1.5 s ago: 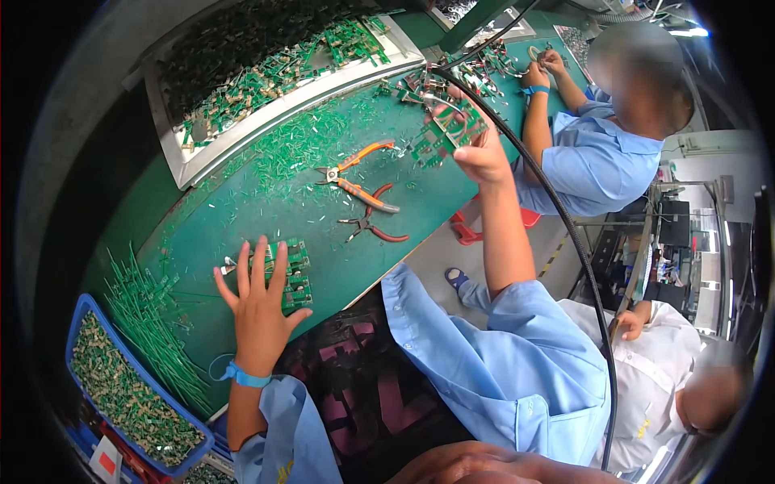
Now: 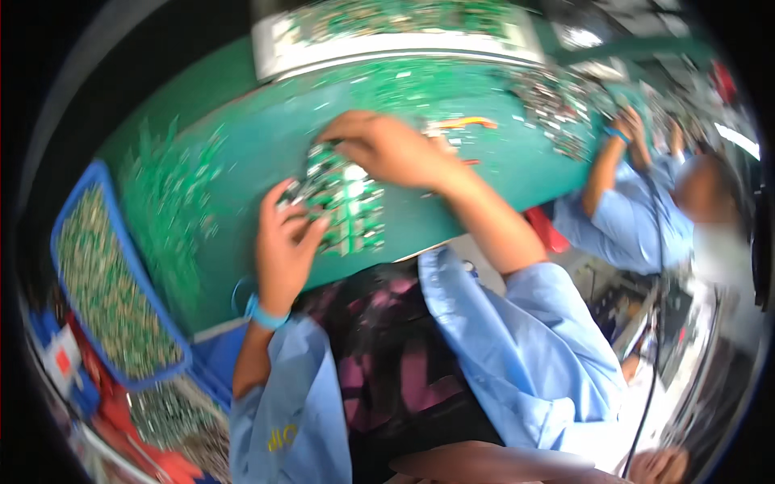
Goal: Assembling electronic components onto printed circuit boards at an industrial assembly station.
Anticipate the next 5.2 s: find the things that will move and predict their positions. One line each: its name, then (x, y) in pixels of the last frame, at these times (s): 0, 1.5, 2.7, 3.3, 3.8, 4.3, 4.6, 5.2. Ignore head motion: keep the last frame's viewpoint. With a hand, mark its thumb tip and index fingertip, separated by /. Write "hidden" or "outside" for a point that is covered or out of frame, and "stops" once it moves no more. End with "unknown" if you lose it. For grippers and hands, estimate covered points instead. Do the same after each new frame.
row of green circuit boards with wires: (349, 218) (324, 184) hidden hidden hidden hidden (340, 193) (342, 192)
green circuit board with wires: (333, 163) (384, 178) hidden hidden hidden hidden hidden hidden
left hand: (322, 229)/(289, 183) (385, 217)/(381, 179) unknown
right hand: (348, 142)/(328, 137) (407, 189)/(381, 166) (559, 106)/(564, 100) (558, 91)/(568, 91) (582, 107)/(581, 104) (575, 120)/(585, 115) (522, 91)/(531, 78) (502, 90)/(499, 72)

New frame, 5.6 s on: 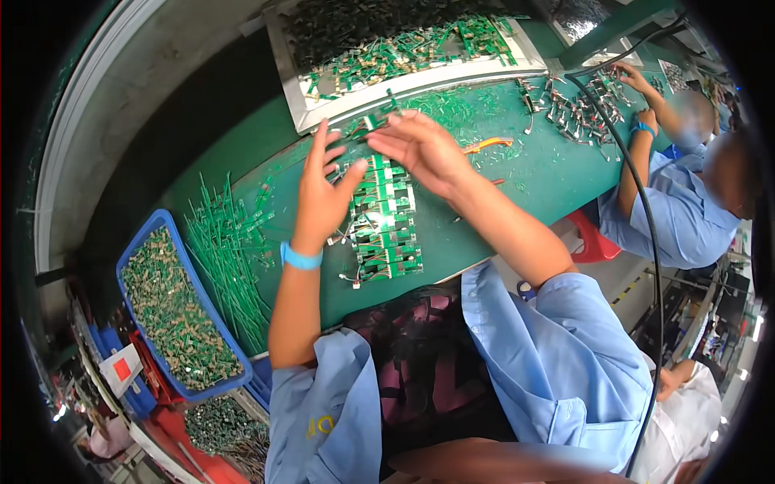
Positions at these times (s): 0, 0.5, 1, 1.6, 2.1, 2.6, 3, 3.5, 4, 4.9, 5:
row of green circuit boards with wires: (383, 220) (383, 220) (382, 222) (371, 233) (370, 238) (361, 226) (367, 240) (374, 239) stops
green circuit board with wires: (369, 127) (383, 150) (373, 166) hidden hidden hidden hidden hidden hidden hidden hidden
red-handled pliers: (478, 194) (478, 194) (478, 194) (478, 194) (478, 194) (477, 210) (487, 191) (403, 161) (384, 168) (428, 151) (433, 151)
orange-handled cutters: (478, 149) (478, 149) (478, 149) (478, 149) (452, 159) (467, 136) stops
left hand: (359, 168)/(337, 135) (375, 151)/(378, 135) (355, 167)/(362, 152) (371, 209)/(367, 165) (380, 243)/(356, 191) (413, 266)/(382, 206) (400, 244)/(365, 192) (399, 234)/(364, 184) stops
right hand: (396, 121)/(392, 114) (409, 137)/(414, 142) (390, 160)/(398, 167) (368, 228)/(380, 182) (451, 191)/(449, 157) (499, 219)/(492, 188) (490, 211)/(481, 187) (415, 163)/(424, 172) (391, 173)/(414, 170) (431, 153)/(445, 175) (439, 146)/(449, 168)

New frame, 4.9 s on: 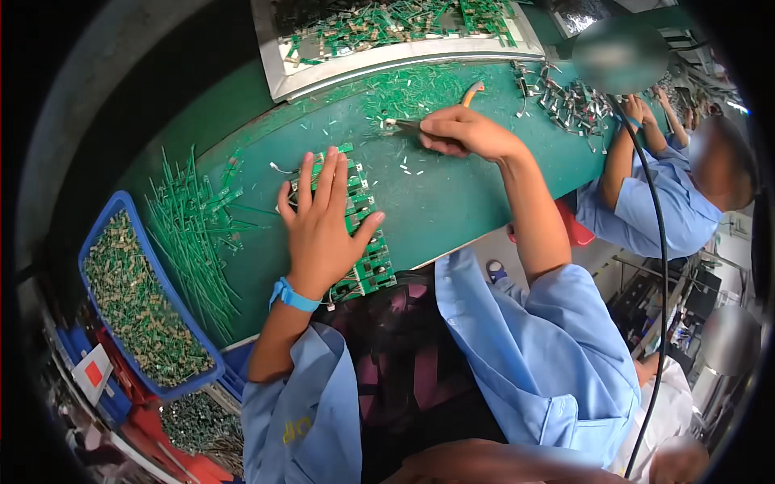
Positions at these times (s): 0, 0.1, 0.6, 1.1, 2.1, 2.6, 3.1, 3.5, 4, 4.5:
row of green circuit boards with wires: (354, 224) (349, 225) (344, 236) (348, 226) (351, 224) (352, 221) (350, 224) (341, 218) (349, 221) (342, 222)
red-handled pliers: (414, 126) (420, 126) (394, 27) (436, 21) (383, 164) (396, 201) (412, 233) (400, 235) (421, 260) (440, 240)
left hand: (367, 216)/(332, 162) (372, 215)/(337, 161) (355, 217)/(321, 162) (370, 216)/(334, 158) (374, 231)/(342, 178) (359, 221)/(343, 177) (363, 241)/(340, 193) (382, 273)/(362, 222) (386, 284)/(361, 221) (384, 282)/(359, 218)
right hand: (414, 128)/(428, 152) (425, 121)/(433, 145) (398, 36)/(393, 60) (434, 30)/(449, 23) (403, 170)/(411, 165) (404, 216)/(411, 214) (423, 241)/(422, 237) (416, 241)/(419, 234) (431, 272)/(431, 268) (453, 258)/(456, 255)

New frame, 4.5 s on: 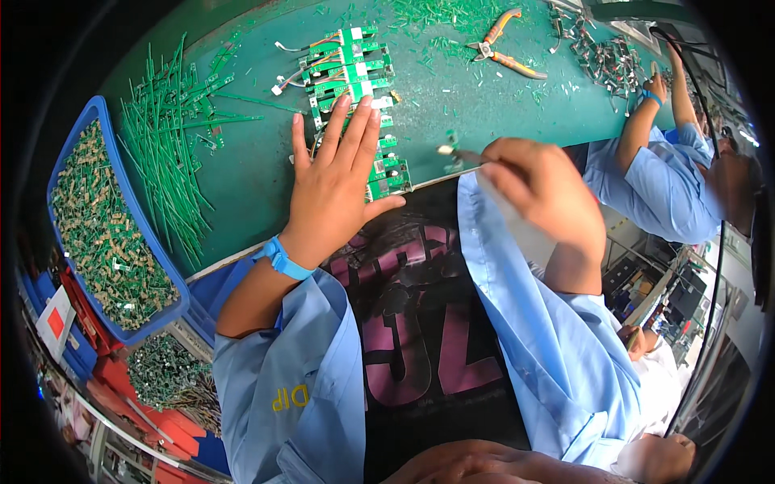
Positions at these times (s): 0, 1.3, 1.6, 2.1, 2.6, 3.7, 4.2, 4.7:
red-handled pliers: (472, 156) (479, 84) stops
orange-handled cutters: (498, 48) (498, 48) (498, 48) (498, 48) (498, 48) (432, 30) (453, 45) (457, 58)
left hand: (395, 197)/(384, 111) (350, 107)/(348, 93) (355, 98)/(354, 86) (346, 103)/(351, 86) (341, 85)/(326, 28) (368, 107)/(365, 53) stops
right hand: (490, 174)/(492, 173) (423, 111)/(413, 93) (422, 85)/(410, 80) (387, 78)/(388, 74) outside (466, 47)/(454, 6) (482, 68)/(475, 26) (495, 94)/(488, 52)

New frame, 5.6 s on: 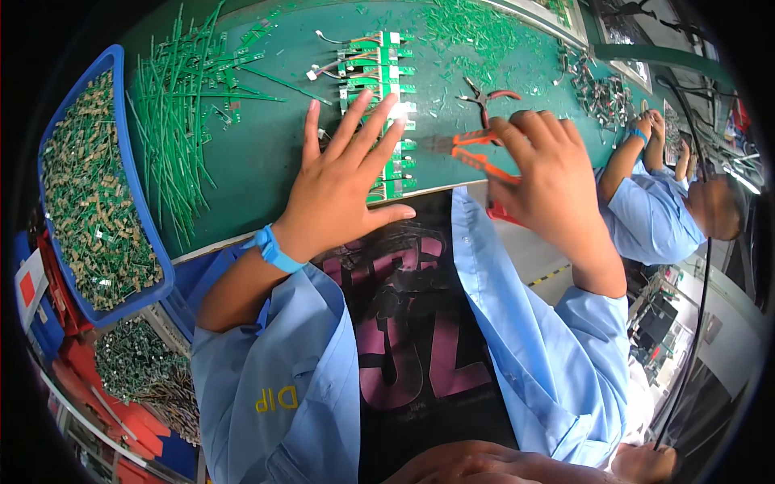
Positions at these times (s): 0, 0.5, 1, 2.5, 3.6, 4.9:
orange-handled cutters: (466, 148) (485, 136) (437, 196) (444, 147) (435, 110) (463, 85)
left hand: (399, 190)/(401, 119) (397, 196)/(403, 140) (396, 200)/(405, 163) (412, 199)/(416, 121) (411, 136)/(402, 71) (407, 136)/(398, 75)
right hand: (502, 156)/(501, 113) (506, 164)/(514, 136) (438, 225)/(425, 211) (441, 165)/(427, 157) (434, 134)/(424, 132) (457, 104)/(459, 111)

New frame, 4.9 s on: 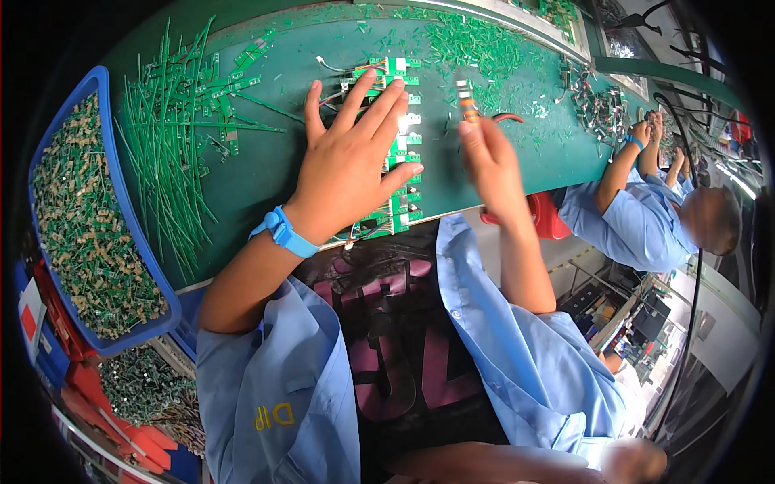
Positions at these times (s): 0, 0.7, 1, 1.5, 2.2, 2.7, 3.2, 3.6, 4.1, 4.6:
row of green circuit boards with wires: (390, 145) (377, 136) (381, 120) (387, 112) (371, 129) (362, 131) (373, 125) (352, 123) (354, 117) (374, 123)
orange-handled cutters: (467, 106) (520, 112) stops
left hand: (412, 165)/(404, 101) (381, 112)/(371, 49) (334, 128)/(320, 78) (366, 127)/(347, 80) (367, 202)/(350, 137) (339, 244)/(348, 226) (358, 202)/(367, 169) (379, 215)/(389, 193) (397, 213)/(407, 180) (377, 96)/(345, 42)
right hand: (462, 129)/(463, 133) (411, 196)/(446, 140) (438, 170)/(478, 125) (448, 137)/(428, 79) (400, 117)/(378, 65) (386, 121)/(376, 63) (365, 108)/(368, 60) (337, 90)/(323, 62) (410, 62)/(407, 32) (445, 82)/(421, 53)

